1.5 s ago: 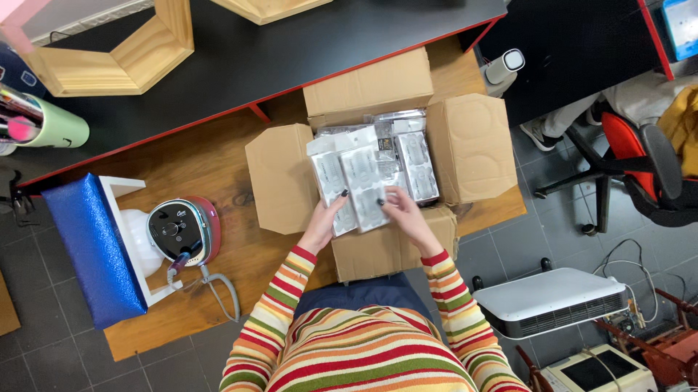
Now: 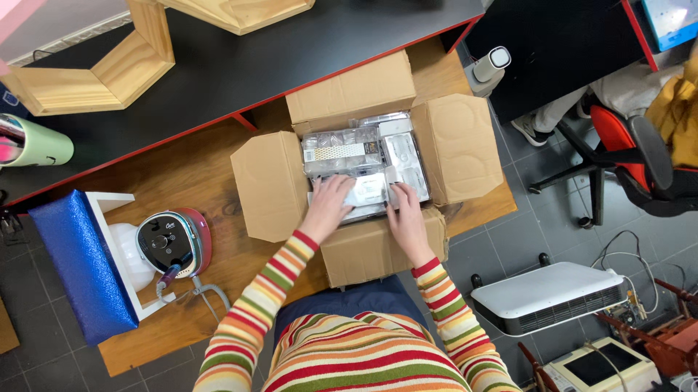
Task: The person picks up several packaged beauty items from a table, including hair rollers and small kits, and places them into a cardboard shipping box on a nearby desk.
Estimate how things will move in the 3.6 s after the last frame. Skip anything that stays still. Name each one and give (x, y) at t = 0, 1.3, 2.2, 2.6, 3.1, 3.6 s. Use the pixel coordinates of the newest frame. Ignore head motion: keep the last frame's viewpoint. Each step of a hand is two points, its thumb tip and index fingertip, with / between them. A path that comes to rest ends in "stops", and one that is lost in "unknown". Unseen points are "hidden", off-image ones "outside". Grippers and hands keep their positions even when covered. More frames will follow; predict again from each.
cardboard shipping box: (364, 169) (364, 169) (369, 180) (366, 196) (363, 221) (361, 234)
left hand: (351, 209)/(355, 183) (310, 226)/(313, 216) (273, 236)/(263, 234) (271, 259)/(261, 254) (271, 285)/(259, 279) (340, 307)/(329, 276)
right hand: (389, 205)/(391, 186) (396, 229)/(399, 213) (461, 190)/(471, 189) (457, 204)/(466, 204) (452, 228)/(460, 224) (424, 260)/(423, 239)

